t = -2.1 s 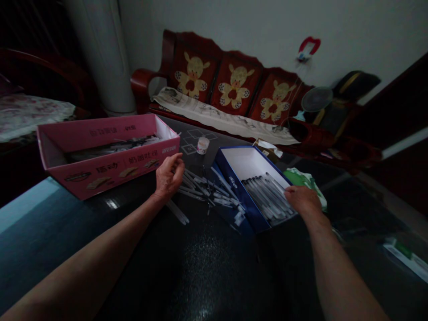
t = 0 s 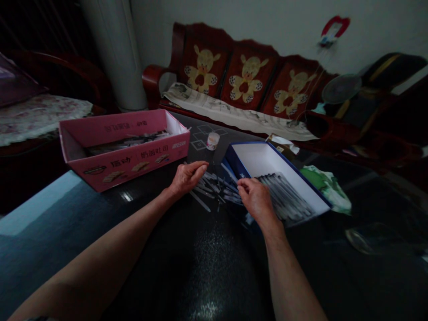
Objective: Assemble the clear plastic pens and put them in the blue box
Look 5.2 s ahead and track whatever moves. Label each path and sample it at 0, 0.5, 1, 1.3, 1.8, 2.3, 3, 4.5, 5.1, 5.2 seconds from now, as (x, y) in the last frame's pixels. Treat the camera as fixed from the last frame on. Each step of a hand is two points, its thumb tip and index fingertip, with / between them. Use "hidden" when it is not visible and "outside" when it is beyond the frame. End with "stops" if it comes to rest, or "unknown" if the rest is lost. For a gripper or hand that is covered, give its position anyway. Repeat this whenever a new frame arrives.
clear plastic pen barrel: (199, 169) (206, 178) (207, 178) (205, 177) (199, 171) (200, 170) (210, 180) stops
thin pen refill: hidden hidden hidden hidden hidden (223, 172) (229, 179) hidden hidden hidden
left hand: (206, 167)/(208, 165) (211, 180)/(216, 174) (211, 180)/(217, 175) (209, 179)/(216, 173) (204, 172)/(209, 166) (206, 173)/(207, 168) (215, 184)/(219, 177) (215, 184)/(216, 182) (217, 185)/(219, 179) (217, 185)/(219, 178)
right hand: (241, 186)/(236, 185) (229, 192)/(227, 191) (231, 185)/(229, 184) (232, 192)/(229, 190) (221, 195)/(221, 197) (239, 180)/(233, 177) (240, 179)/(234, 177) (222, 184)/(221, 179) stops

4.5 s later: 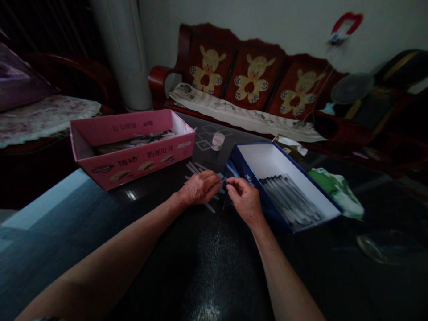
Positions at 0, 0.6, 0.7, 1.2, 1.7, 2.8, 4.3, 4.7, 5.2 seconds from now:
right hand: (228, 186)/(226, 180) (229, 185)/(226, 180) (228, 185)/(227, 178) (226, 187)/(225, 180) (227, 187)/(223, 182) (229, 187)/(223, 184) (226, 185)/(224, 184) (226, 185)/(224, 187) (226, 184)/(225, 194)

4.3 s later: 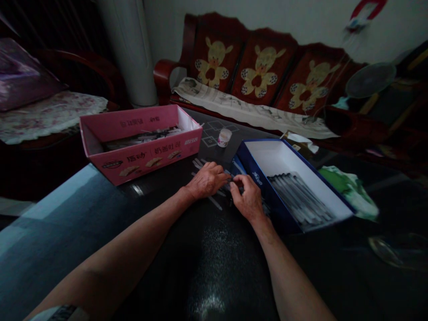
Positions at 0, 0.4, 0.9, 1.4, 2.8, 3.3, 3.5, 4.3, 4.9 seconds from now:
clear plastic pen barrel: (221, 178) (222, 180) (225, 180) (218, 164) (221, 176) (223, 179) (223, 180) (227, 183) (300, 198)
left hand: (228, 182)/(230, 178) (229, 182)/(231, 179) (230, 184)/(233, 182) (221, 163)/(222, 165) (222, 179)/(226, 173) (223, 183)/(225, 180) (224, 183)/(223, 183) (225, 186)/(230, 173) (216, 171)/(221, 153)
right hand: (233, 182)/(231, 182) (234, 183)/(232, 185) (234, 182)/(233, 192) (236, 179)/(228, 188) (238, 182)/(236, 180) (236, 183)/(231, 180) (236, 183)/(232, 180) (230, 188)/(225, 184) (302, 196)/(298, 198)

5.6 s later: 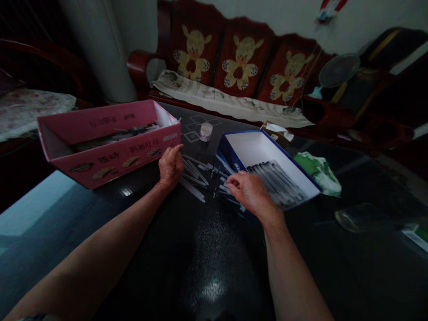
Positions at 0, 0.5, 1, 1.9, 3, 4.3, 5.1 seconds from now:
clear plastic pen barrel: hidden (193, 189) (192, 189) (182, 172) (190, 176) (200, 173) (199, 172)
left hand: (179, 153)/(184, 147) (175, 151)/(178, 144) (174, 151)/(177, 144) (188, 150)/(192, 147) (204, 170)/(206, 170) (209, 176)/(211, 182) (206, 177)/(215, 169)
right hand: (229, 185)/(227, 187) (217, 185)/(215, 187) (198, 195)/(202, 196) (220, 183)/(219, 186) (222, 189)/(221, 189) (213, 172)/(208, 168) (218, 169)/(216, 169)

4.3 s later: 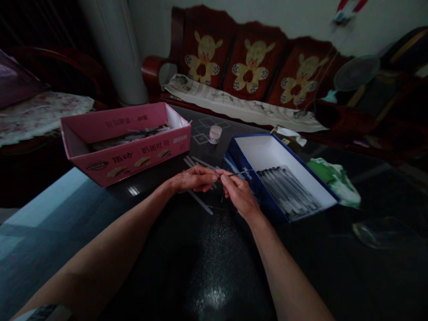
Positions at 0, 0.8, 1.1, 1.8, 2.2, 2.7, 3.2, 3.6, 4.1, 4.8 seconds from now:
small pen tip: hidden hidden hidden hidden hidden (227, 176) (220, 173) (217, 176) stops
left hand: (218, 179)/(220, 186) (215, 180)/(223, 173) (213, 177)/(221, 172) (211, 176)/(219, 171) (211, 176)/(219, 171) (211, 175)/(219, 170) (213, 179)/(218, 176) (214, 180)/(219, 178) (214, 184)/(219, 182) (214, 183)/(214, 182)
right hand: (222, 175)/(217, 172) (227, 173)/(225, 172) (241, 180)/(236, 178) (241, 183)/(234, 183) (224, 181)/(222, 178) (227, 179)/(226, 177) (220, 176)/(220, 171) (217, 178)/(219, 175) stops

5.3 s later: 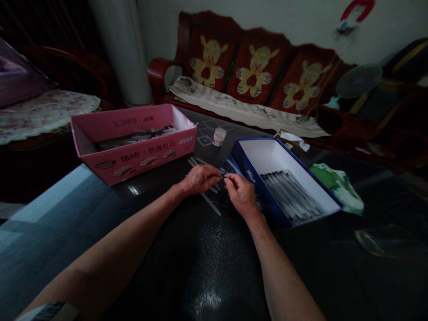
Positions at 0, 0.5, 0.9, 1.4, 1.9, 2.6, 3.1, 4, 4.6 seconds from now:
clear plastic pen barrel: (214, 177) (217, 177) (216, 178) (216, 177) (216, 177) (211, 163) (204, 167) (215, 170) (219, 176)
clear pen cap: hidden hidden hidden hidden hidden hidden hidden (232, 166) (229, 175)
left hand: (219, 179)/(222, 177) (221, 180)/(224, 179) (221, 180)/(223, 179) (221, 180)/(223, 179) (221, 181)/(223, 179) (209, 156)/(209, 157) (208, 161)/(213, 159) (218, 174)/(224, 167) (222, 179)/(229, 174)
right hand: (226, 179)/(223, 177) (232, 175)/(227, 184) (229, 176)/(226, 184) (230, 178)/(227, 185) (228, 178)/(226, 184) (223, 172)/(215, 182) (225, 186)/(221, 190) (236, 174)/(235, 169) (233, 173)/(234, 169)

